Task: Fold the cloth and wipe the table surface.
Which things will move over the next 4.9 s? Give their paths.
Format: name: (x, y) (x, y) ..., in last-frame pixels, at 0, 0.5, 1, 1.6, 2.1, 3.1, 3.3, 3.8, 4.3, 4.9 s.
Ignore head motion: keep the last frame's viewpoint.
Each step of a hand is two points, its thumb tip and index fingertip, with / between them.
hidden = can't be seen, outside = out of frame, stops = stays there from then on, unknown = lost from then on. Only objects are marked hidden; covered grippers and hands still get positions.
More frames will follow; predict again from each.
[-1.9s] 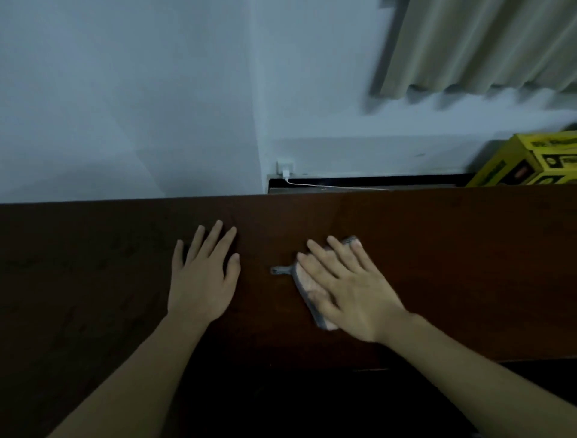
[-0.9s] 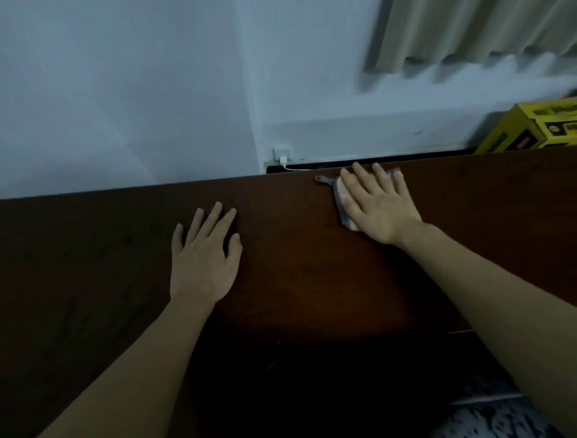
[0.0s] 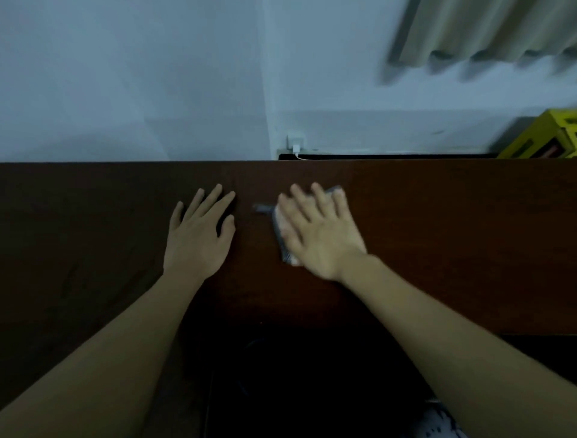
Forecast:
pink cloth with grey trim and loop: (313, 227) (341, 184) (321, 237) (249, 259) (239, 201) (249, 235) (270, 204) (280, 248) (215, 277) (208, 214)
left hand: (229, 215)/(230, 190) (230, 212)/(231, 189) (221, 208)/(216, 184) (161, 225)/(167, 198) (146, 222)/(157, 197) (144, 218)/(151, 194) (144, 220)/(154, 197) (137, 218)/(151, 199) (128, 215)/(134, 195) (131, 216)/(135, 196)
right hand: (288, 224)/(285, 191) (318, 181)/(315, 154) (303, 246)/(285, 211) (220, 268)/(208, 231) (210, 199)/(214, 170) (227, 238)/(226, 202) (241, 196)/(251, 168) (255, 249)/(256, 212) (183, 288)/(177, 248) (177, 213)/(179, 181)

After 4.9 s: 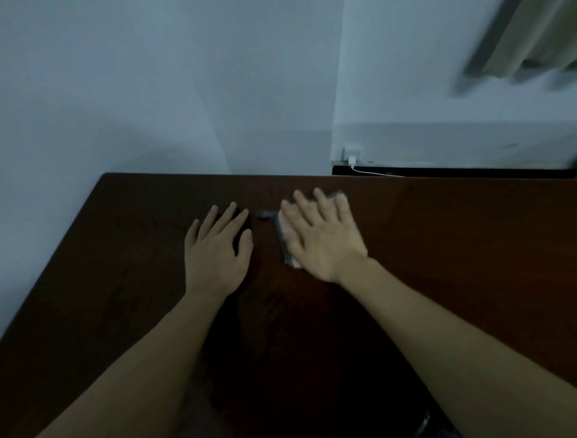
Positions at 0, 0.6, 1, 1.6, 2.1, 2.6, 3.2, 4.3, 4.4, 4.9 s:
pink cloth with grey trim and loop: (316, 230) (335, 209) (281, 270) (233, 252) (249, 206) (286, 196) (269, 216) (184, 280) (212, 235) (162, 262)
left hand: (246, 229)/(242, 209) (248, 230)/(250, 205) (201, 234)/(202, 206) (166, 236)/(175, 211) (161, 233)/(173, 207) (162, 232)/(169, 206) (158, 229)/(159, 201) (96, 270)/(111, 246) (97, 270)/(112, 245) (96, 270)/(104, 241)
right hand: (289, 228)/(287, 195) (308, 203)/(313, 175) (258, 275)/(256, 237) (207, 255)/(209, 220) (222, 203)/(231, 177) (259, 191)/(269, 166) (242, 213)/(252, 186) (161, 291)/(150, 256) (187, 240)/(187, 209) (136, 271)/(134, 237)

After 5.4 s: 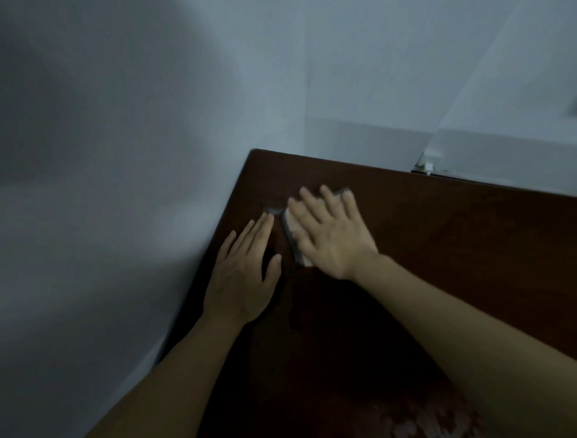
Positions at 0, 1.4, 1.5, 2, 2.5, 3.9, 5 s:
pink cloth with grey trim and loop: (325, 228) (287, 186) (307, 214) (278, 199) (257, 217) (345, 296) (293, 366)
left hand: (275, 253)/(267, 217) (308, 185)/(297, 162) (325, 222)/(321, 195) (297, 197)/(288, 172) (271, 223)/(272, 194) (254, 342)/(242, 290) outside/(169, 432)
right hand: (298, 227)/(294, 193) (384, 229)/(376, 194) (382, 229)/(376, 193) (383, 228)/(376, 193) (383, 230)/(377, 197) (317, 296)/(317, 252) (265, 395)/(247, 328)

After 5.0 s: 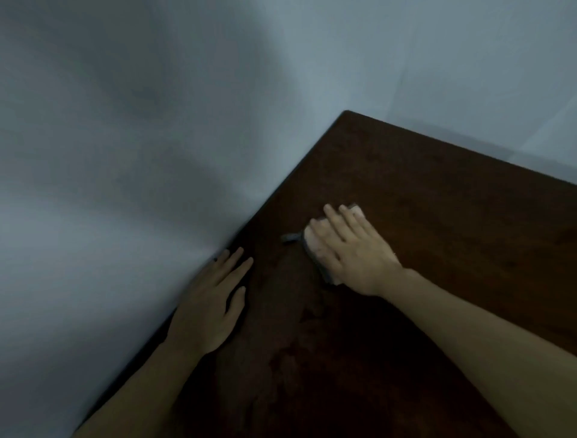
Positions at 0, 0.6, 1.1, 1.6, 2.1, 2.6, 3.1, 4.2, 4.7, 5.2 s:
pink cloth with grey trim and loop: (343, 244) (315, 250) (324, 222) (400, 216) (438, 246) (409, 324) (468, 336) (534, 329) (552, 363) outside
left hand: (246, 284)/(250, 259) (244, 285)/(250, 257) (244, 286)/(250, 258) (246, 286)/(253, 260) (246, 286)/(254, 260) (288, 292)/(294, 266) (401, 285)/(404, 255) (399, 286)/(403, 255) (398, 285)/(398, 255) (402, 291)/(407, 259)
right hand: (322, 248)/(316, 216) (291, 255)/(285, 223) (297, 217)/(302, 190) (371, 203)/(387, 185) (406, 231)/(420, 209) (381, 323)/(383, 276) (432, 330)/(438, 285) (504, 309)/(514, 275) (514, 343)/(525, 300) outside

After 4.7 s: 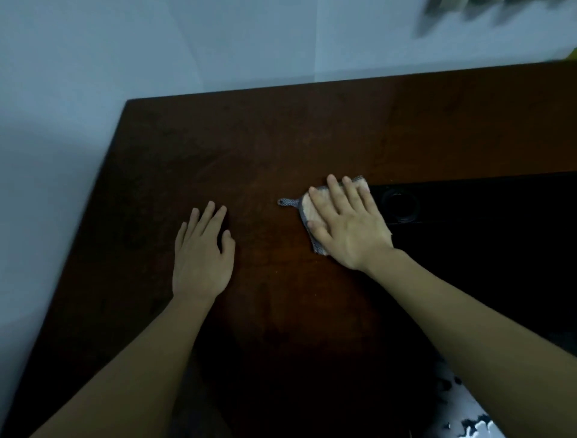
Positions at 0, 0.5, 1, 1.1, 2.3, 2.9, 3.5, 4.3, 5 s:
pink cloth with grey trim and loop: (343, 217) (398, 241) (442, 209) (433, 199) (441, 232) (467, 189) (494, 150) (495, 179) (510, 217)
left hand: (226, 229)/(219, 205) (229, 231)/(224, 204) (277, 209)/(276, 185) (283, 205)/(280, 183) (290, 208)/(283, 186) (388, 191)/(387, 165) (415, 184)/(405, 161) (405, 184)/(403, 162) (412, 190)/(404, 160)
right hand: (313, 218)/(315, 184) (372, 246)/(375, 206) (415, 206)/(418, 173) (404, 196)/(404, 165) (404, 228)/(422, 191) (434, 187)/(435, 158) (471, 143)/(470, 122) (476, 173)/(472, 146) (489, 214)/(481, 184)

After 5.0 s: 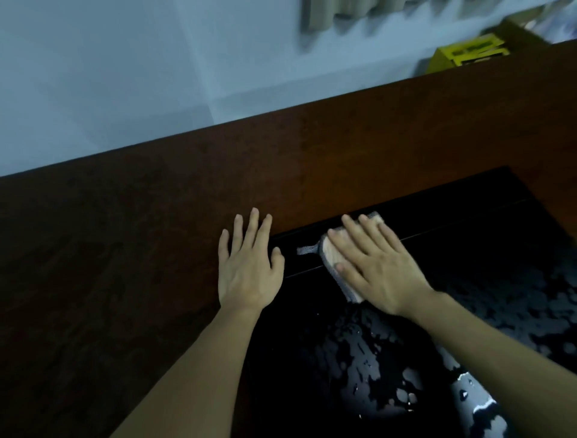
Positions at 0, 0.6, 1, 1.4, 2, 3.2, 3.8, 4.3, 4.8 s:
pink cloth with grey trim and loop: (361, 257) (361, 259) (361, 220) (401, 193) (412, 195) (471, 150) (492, 176) (481, 225) (471, 196)
left hand: (275, 244)/(265, 212) (277, 241)/(266, 212) (277, 239)/(267, 212) (278, 241)/(269, 212) (279, 229)/(273, 207) (390, 182)/(376, 167) stops
right hand: (342, 260)/(335, 226) (344, 265)/(333, 229) (339, 217)/(341, 188) (375, 189)/(378, 164) (392, 194)/(382, 167) (453, 151)/(442, 129) (473, 177)/(461, 150) (464, 235)/(447, 204) (452, 193)/(446, 165)

